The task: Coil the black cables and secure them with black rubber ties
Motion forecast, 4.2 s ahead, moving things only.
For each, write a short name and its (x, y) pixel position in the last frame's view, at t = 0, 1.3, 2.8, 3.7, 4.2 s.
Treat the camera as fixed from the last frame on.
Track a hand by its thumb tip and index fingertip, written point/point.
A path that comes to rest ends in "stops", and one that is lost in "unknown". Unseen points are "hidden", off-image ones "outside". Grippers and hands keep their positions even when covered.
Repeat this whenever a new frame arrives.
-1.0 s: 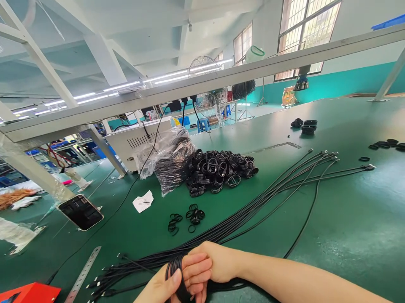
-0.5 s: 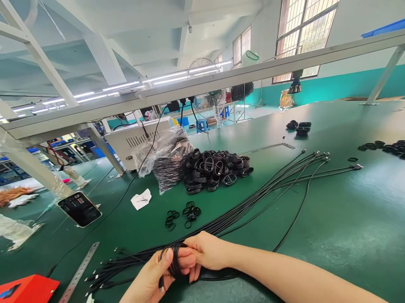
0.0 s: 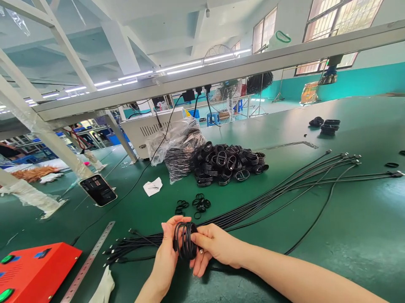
coiled black cable: (186, 241) (184, 241) (196, 247) (198, 233) (200, 239)
left hand: (166, 220)/(184, 217) (186, 224)/(191, 226) (203, 240)/(188, 217) (193, 226)/(195, 257) (194, 228)/(199, 253)
right hand: (188, 231)/(189, 247) (193, 237)/(194, 237) (202, 235)/(189, 215) (206, 226)/(205, 220) (206, 230)/(198, 227)

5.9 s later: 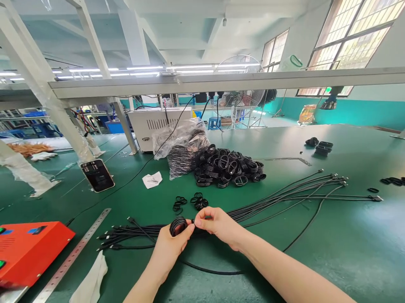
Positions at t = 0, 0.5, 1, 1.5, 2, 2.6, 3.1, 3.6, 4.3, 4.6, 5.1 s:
coiled black cable: (178, 226) (172, 225) (193, 243) (182, 231) (191, 230) (195, 232) (191, 232) (191, 235) (194, 232) (195, 231) (195, 236)
left hand: (196, 220)/(193, 223) (189, 218)/(187, 221) (197, 247)/(200, 241) (202, 228)/(196, 209) (202, 237)/(197, 210) (207, 245)/(199, 215) (205, 243)/(198, 214) (201, 251)/(196, 219) (206, 245)/(200, 214) (205, 243)/(201, 216) (202, 233)/(197, 223)
right hand: (194, 219)/(199, 223) (196, 239)/(190, 242) (193, 249)/(192, 232) (198, 219)/(198, 216) (198, 226)/(196, 227) (205, 229)/(203, 235) (196, 232)/(197, 235) (201, 221)/(204, 229) (194, 233)/(200, 235) (195, 233)/(203, 235) (202, 225)/(194, 219)

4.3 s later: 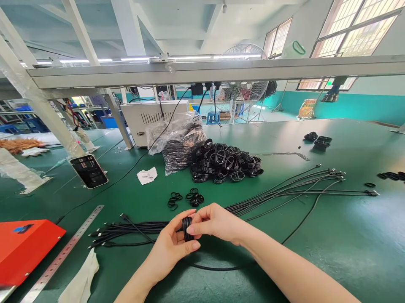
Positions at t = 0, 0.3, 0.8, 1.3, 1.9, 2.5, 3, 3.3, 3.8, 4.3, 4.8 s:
coiled black cable: (188, 229) (188, 228) (189, 232) (193, 220) (192, 221) (200, 224) (208, 242) (200, 255) (205, 242) stops
left hand: (200, 241)/(195, 210) (199, 240)/(195, 212) (196, 230)/(192, 219) (187, 219)/(186, 219) (186, 217)/(192, 224) (192, 221)/(195, 239) (207, 243)/(209, 228) (198, 252)/(209, 228) (203, 243)/(204, 217) (213, 260)/(211, 224) (213, 261)/(210, 225)
right hand: (188, 230)/(194, 231) (189, 230)/(197, 232) (196, 222)/(188, 215) (204, 210)/(201, 213) (202, 211)/(202, 214) (211, 216)/(205, 214) (219, 233)/(207, 220) (206, 240)/(200, 226) (213, 227)/(217, 239) (208, 236)/(217, 245) (209, 231)/(216, 245)

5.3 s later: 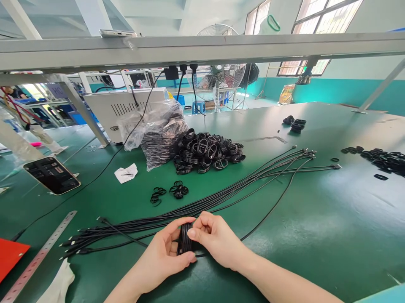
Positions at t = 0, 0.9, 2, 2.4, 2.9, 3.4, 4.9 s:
coiled black cable: (185, 239) (185, 236) (182, 230) (183, 236) (185, 234) (190, 235) (184, 231)
left hand: (196, 252)/(193, 217) (195, 251)/(194, 220) (190, 242)/(189, 209) (193, 249)/(199, 221) (195, 245)/(193, 216) (198, 246)/(196, 218) (196, 237)/(186, 210)
right hand: (186, 229)/(198, 234) (193, 239)/(198, 247) (184, 285)/(185, 208) (179, 267)/(174, 223) (191, 218)/(194, 230) (189, 222)/(199, 233) (191, 218)/(194, 228)

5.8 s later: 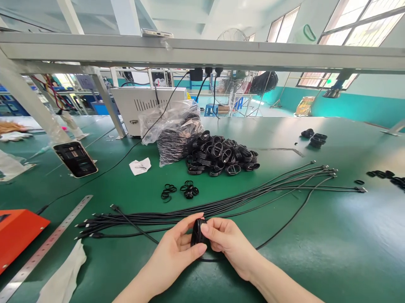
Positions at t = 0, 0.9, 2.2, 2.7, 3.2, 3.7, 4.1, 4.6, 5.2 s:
left hand: (206, 243)/(204, 213) (208, 251)/(203, 212) (198, 235)/(198, 208) (194, 227)/(200, 210) (203, 247)/(201, 213) (206, 246)/(202, 218) (204, 246)/(202, 217) (204, 248)/(202, 218) (201, 256)/(200, 220)
right hand: (203, 220)/(211, 235) (199, 225)/(208, 237) (202, 230)/(207, 234) (203, 220)/(198, 217) (201, 232)/(202, 235) (204, 238)/(205, 246) (204, 241)/(203, 250) (205, 234)/(208, 243) (206, 224)/(204, 228)

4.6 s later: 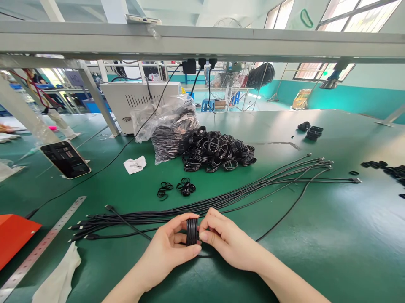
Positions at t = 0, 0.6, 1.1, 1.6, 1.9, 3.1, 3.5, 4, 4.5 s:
coiled black cable: (192, 232) (191, 237) (194, 233) (189, 226) (190, 234) (200, 230) (201, 234) (201, 227) (200, 230)
left hand: (201, 245)/(198, 215) (198, 253)/(196, 217) (202, 250)/(199, 216) (199, 238)/(194, 210) (200, 240)/(196, 214) (200, 242)/(198, 237) (203, 239)/(203, 247) (196, 225)/(197, 242) (197, 229)/(201, 233)
right hand: (202, 231)/(205, 240) (203, 221)/(200, 225) (194, 236)/(204, 236) (191, 250)/(198, 213) (183, 265)/(181, 216) (207, 218)/(198, 216) (209, 222)/(199, 224) (211, 218)/(202, 216) (209, 219)/(204, 215)

